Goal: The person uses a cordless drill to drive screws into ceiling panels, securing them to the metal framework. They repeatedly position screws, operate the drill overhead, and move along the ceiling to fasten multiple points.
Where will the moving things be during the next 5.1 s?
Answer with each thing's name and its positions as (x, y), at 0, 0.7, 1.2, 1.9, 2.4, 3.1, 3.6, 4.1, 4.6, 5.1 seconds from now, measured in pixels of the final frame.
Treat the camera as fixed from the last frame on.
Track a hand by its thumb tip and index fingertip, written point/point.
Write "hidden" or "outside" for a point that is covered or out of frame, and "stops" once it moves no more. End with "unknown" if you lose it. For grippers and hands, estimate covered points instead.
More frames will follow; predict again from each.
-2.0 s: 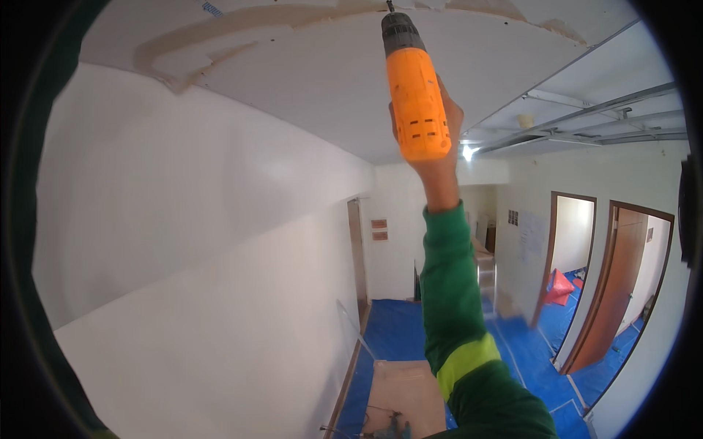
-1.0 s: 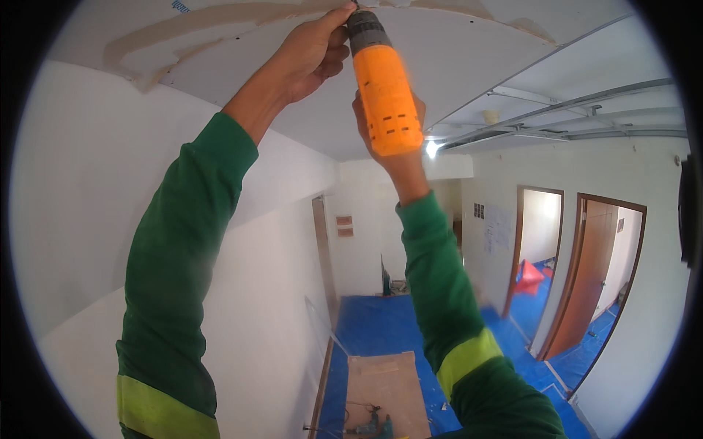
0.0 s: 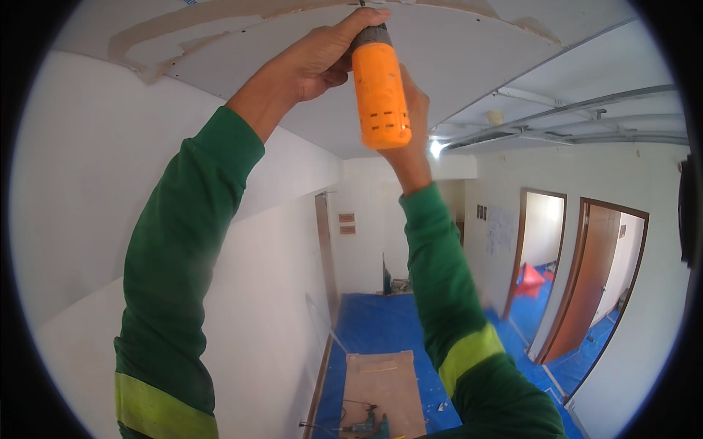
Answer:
orange cordless drill: (379, 88) (390, 120) (464, 317) (423, 326) (461, 344) (503, 376) (509, 374) (492, 372) (464, 377) (462, 362)
small black screw: hidden hidden hidden hidden hidden hidden hidden (444, 335) (443, 322) (483, 268)
left hand: (389, 16)/(377, 41) (382, 33)/(372, 78) (324, 401)/(338, 413) (345, 427)/(350, 437) (348, 426)/(352, 431) (385, 361)/(389, 364) (431, 355)/(433, 358) (443, 323)/(447, 328) (438, 310)/(442, 317) (439, 277)/(444, 286)
right hand: (353, 100)/(375, 82) (394, 123)/(405, 105) (434, 318)/(445, 299) (391, 325)/(400, 312) (406, 333)/(413, 323) (481, 366)/(490, 353) (498, 368)/(502, 359) (482, 376)/(485, 364) (448, 384)/(454, 368) (453, 367)/(461, 350)

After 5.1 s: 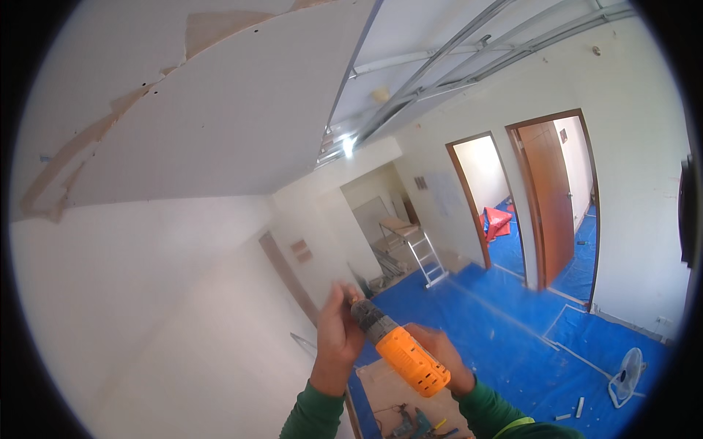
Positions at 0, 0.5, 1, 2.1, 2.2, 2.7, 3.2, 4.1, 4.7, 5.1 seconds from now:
orange cordless drill: (403, 351) (433, 265) (405, 92) (391, 77) (392, 70) (390, 80) (387, 88) (388, 69) stops
small black screw: (374, 254) (371, 156) (361, 18) (346, 3) outside (347, 7) (348, 12) outside hidden hidden
left hand: (334, 280)/(345, 287) (359, 151)/(373, 156) (352, 18)/(361, 26) outside/(349, 9) outside/(349, 5) (345, 4)/(348, 14) (347, 10)/(346, 22) outside/(350, 2) outside/(343, 5) outside
right hand: (393, 360)/(398, 340) (414, 264)/(417, 236) (367, 111)/(374, 95) (361, 85)/(365, 82) (361, 80)/(365, 77) (360, 90)/(364, 84) (359, 96)/(363, 88) (358, 78)/(361, 73) stops

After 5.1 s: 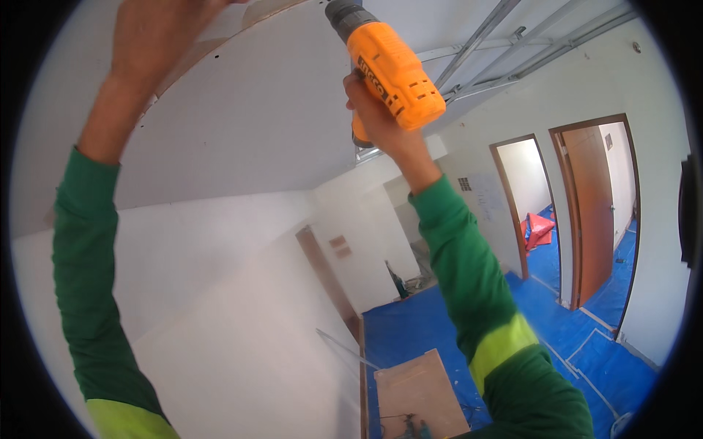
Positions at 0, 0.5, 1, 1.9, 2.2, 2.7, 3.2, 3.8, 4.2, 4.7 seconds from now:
orange cordless drill: (388, 68) (392, 59) (388, 58) (386, 54) (392, 52) (390, 58) (394, 67) (506, 288) (516, 331) (529, 367)
left hand: outside outside outside outside outside outside (221, 16)/(196, 12) (395, 417)/(393, 421) (430, 409)/(431, 414) (419, 417)/(427, 422)
right hand: (348, 84)/(354, 82) (350, 81)/(354, 74) (351, 78)/(355, 76) (352, 73)/(357, 70) (355, 73)/(361, 69) (361, 81)/(365, 53) (369, 81)/(371, 69) (471, 282)/(477, 269) (470, 317)/(478, 299) (485, 355)/(497, 339)

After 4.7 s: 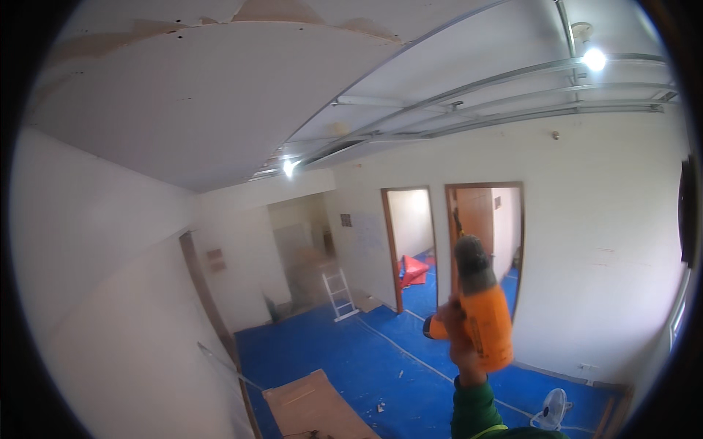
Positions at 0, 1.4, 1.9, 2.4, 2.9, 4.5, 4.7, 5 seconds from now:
orange cordless drill: (483, 312) (383, 370) (373, 358) (365, 350) (350, 346) (327, 137) (335, 128) (329, 121)
small black screw: hidden hidden hidden (277, 265) (281, 274) (303, 37) (309, 32) (303, 30)
left hand: (353, 417)/(362, 422) (280, 397)/(284, 397) (264, 294)/(276, 303) (265, 257)/(278, 261) (266, 261)/(279, 267) (302, 30)/(300, 42) (304, 24)/(304, 34) (299, 20)/(301, 28)
right hand: (447, 313)/(456, 298) (345, 385)/(350, 378) (333, 368)/(337, 356) (332, 362)/(331, 350) (319, 358)/(319, 348) (290, 142)/(295, 132) (296, 131)/(304, 119) (292, 126)/(299, 115)

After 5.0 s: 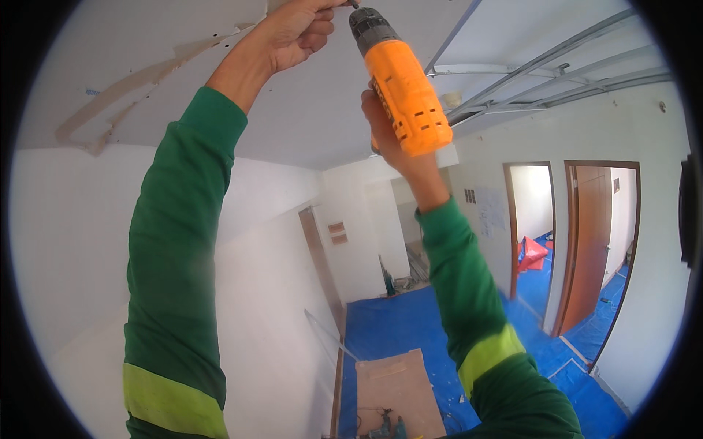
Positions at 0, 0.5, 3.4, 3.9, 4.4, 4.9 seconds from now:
orange cordless drill: (403, 88) (405, 86) (402, 69) stops
right hand: (364, 98)/(369, 86) (366, 96)/(370, 87) (375, 81)/(384, 70) (382, 82)/(390, 61) (393, 77)/(396, 54) (404, 79)/(415, 60)

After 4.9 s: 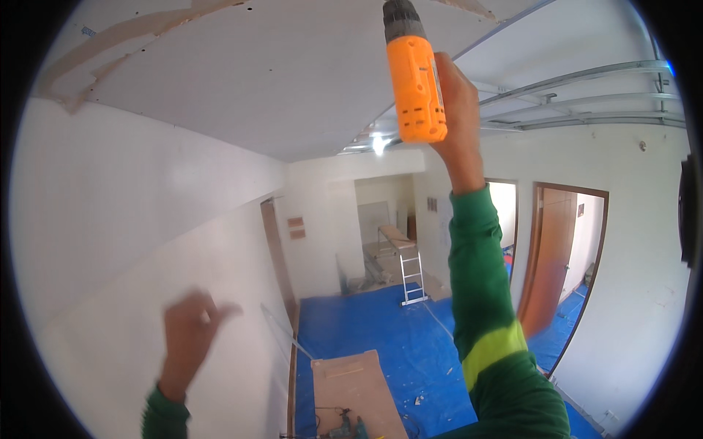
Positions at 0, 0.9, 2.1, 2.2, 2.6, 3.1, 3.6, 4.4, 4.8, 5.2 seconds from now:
orange cordless drill: (414, 79) (388, 339) (413, 351) (410, 355) (361, 396) (332, 436) outside (333, 429) outside outside
left hand: (237, 312)/(207, 321) (316, 417)/(320, 425) outside outside outside outside (256, 420)/(270, 423) (263, 431)/(277, 432) outside outside
right hand: (408, 89)/(423, 73) (366, 346)/(369, 337) (391, 357)/(393, 347) (387, 363)/(388, 353) (344, 410)/(344, 402) outside/(323, 437) outside outside/(318, 423) outside outside

